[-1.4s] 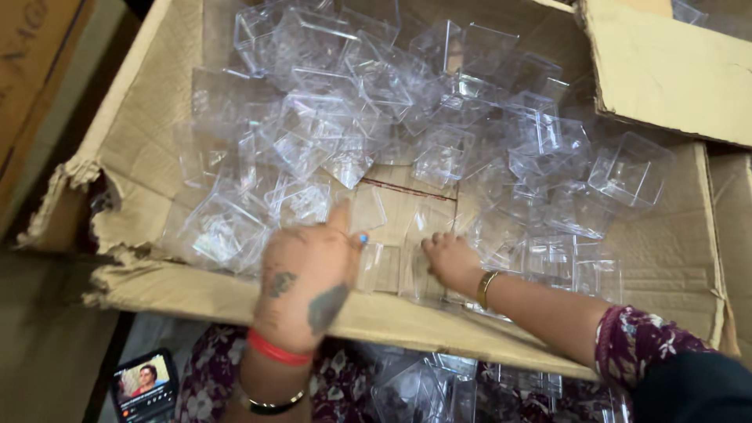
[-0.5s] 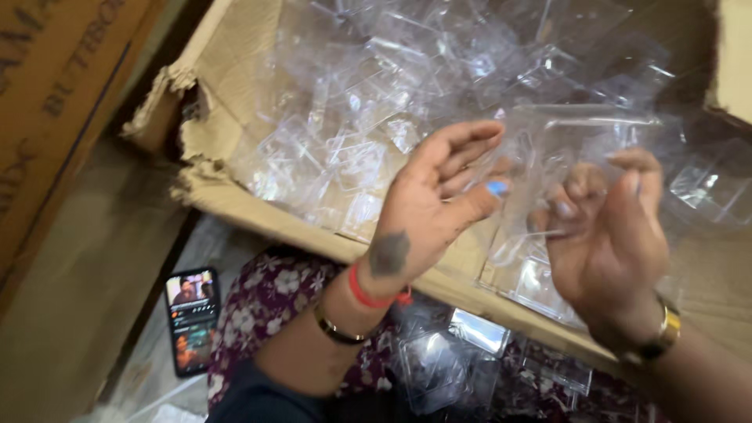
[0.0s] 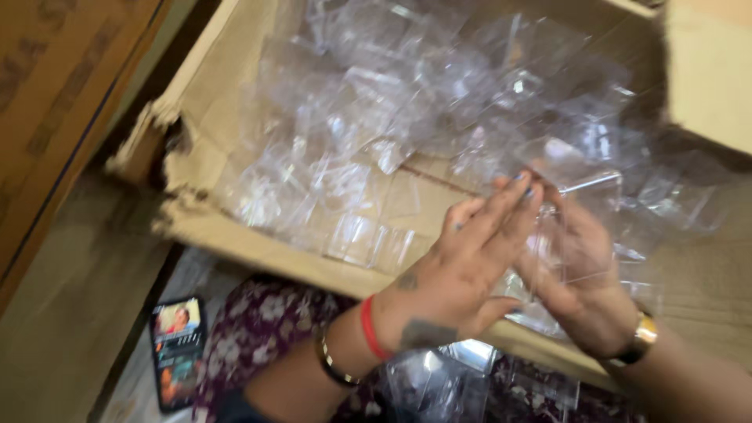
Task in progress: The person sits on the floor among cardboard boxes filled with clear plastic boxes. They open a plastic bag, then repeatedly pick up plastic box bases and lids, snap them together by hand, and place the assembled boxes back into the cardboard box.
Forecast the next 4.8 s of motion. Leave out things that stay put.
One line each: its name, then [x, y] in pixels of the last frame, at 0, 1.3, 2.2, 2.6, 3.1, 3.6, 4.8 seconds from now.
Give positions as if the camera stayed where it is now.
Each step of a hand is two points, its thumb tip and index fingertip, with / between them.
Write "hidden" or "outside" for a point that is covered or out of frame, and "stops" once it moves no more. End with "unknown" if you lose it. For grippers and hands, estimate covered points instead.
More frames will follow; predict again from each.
clear plastic box base: [558, 235] [503, 235] [410, 371] [420, 381] stops
clear plastic lid: [578, 223] [515, 221] [410, 371] [420, 381] stops
clear plastic box base: [397, 249] [397, 249] [397, 249] [397, 249] [397, 249] [430, 217] [379, 177]
clear plastic lid: hidden hidden [469, 245] hidden hidden hidden [427, 257]
left hand: [516, 310]/[529, 200] [488, 256]/[462, 159] [365, 157]/[343, 116] [372, 149]/[350, 111] [394, 158]/[376, 117] [464, 219]/[392, 97] [348, 143]/[303, 85]
right hand: [546, 224]/[529, 163] [531, 267]/[541, 182] [441, 405]/[438, 384] [430, 221]/[432, 197] [419, 249]/[431, 245] [428, 262]/[432, 230] [445, 260]/[443, 248]

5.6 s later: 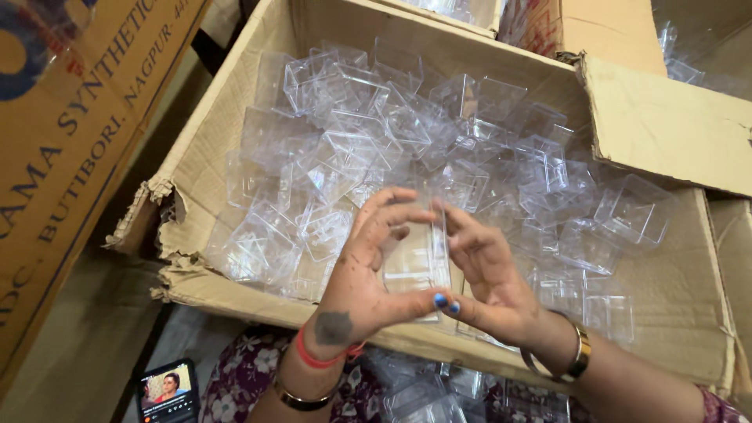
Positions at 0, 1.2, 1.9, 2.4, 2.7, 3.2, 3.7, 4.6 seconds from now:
clear plastic box base: [409, 253] [420, 262] [431, 289] [459, 262] [483, 267] [476, 265] [472, 265] [455, 256]
clear plastic lid: [442, 253] [448, 264] [478, 296] [451, 270] [443, 275] [453, 269] [454, 269] [468, 254]
left hand: [444, 300]/[430, 218] [446, 353]/[449, 245] [405, 293]/[422, 228] [462, 312]/[430, 257] [451, 309]/[425, 254] [460, 315]/[424, 208] [462, 313]/[428, 210] [440, 265]/[416, 189]
right hand: [449, 300]/[452, 249] [455, 330]/[461, 250] [451, 336]/[465, 256] [500, 294]/[477, 197] [500, 301]/[492, 200] [502, 303]/[495, 203] [503, 305]/[492, 207] [433, 304]/[474, 219]

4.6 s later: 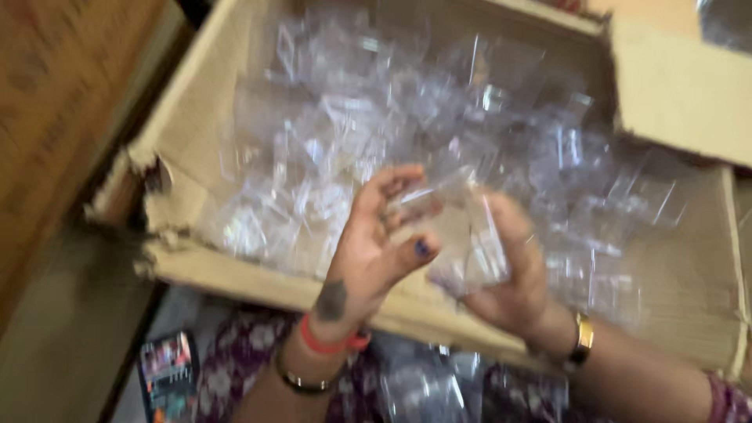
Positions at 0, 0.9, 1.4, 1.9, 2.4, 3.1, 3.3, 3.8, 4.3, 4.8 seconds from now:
clear plastic box base: [456, 233] [469, 417] [441, 407] [447, 409] stops
clear plastic lid: [470, 230] [469, 417] [441, 407] [447, 409] stops
clear plastic box base: hidden [341, 262] [341, 262] [348, 265] [404, 211] [500, 199] [511, 195] [488, 213] [484, 217] [479, 218]
clear plastic lid: hidden [381, 216] [381, 216] [381, 216] [381, 216] [381, 216] [418, 243] [410, 253] [507, 216] [518, 218]
left hand: [438, 242]/[416, 161] outside outside/[391, 417] [350, 252]/[352, 239] [417, 199]/[415, 184] [390, 256]/[388, 250] [398, 240]/[390, 231] [392, 266]/[394, 242] [478, 221]/[475, 197] [481, 219]/[473, 194]
right hand: [431, 282]/[477, 193] [425, 270]/[415, 245] [438, 296]/[418, 259] [426, 302]/[408, 262] [420, 243]/[466, 146] [550, 200]/[547, 171] [581, 192]/[556, 169] [536, 203]/[525, 186] [529, 205]/[514, 185] [525, 208]/[507, 189]

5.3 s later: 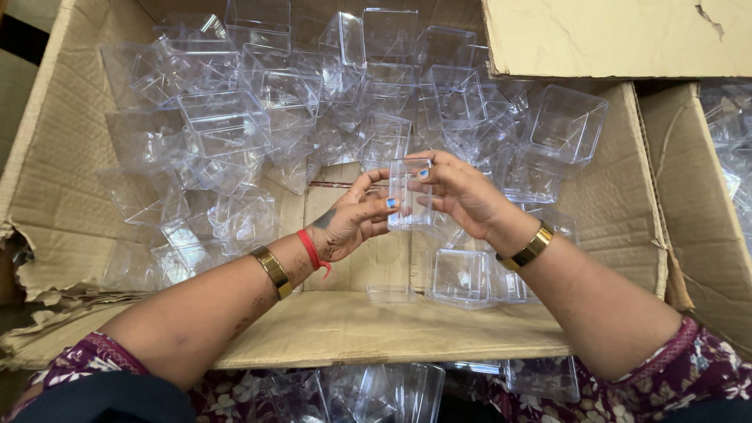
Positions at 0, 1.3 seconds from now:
clear plastic box base: [412, 194] [290, 413]
clear plastic lid: [398, 194] outside
left hand: [392, 202]/[392, 173] [301, 419]/[284, 365]
right hand: [426, 175]/[410, 161] [397, 294]/[380, 273]

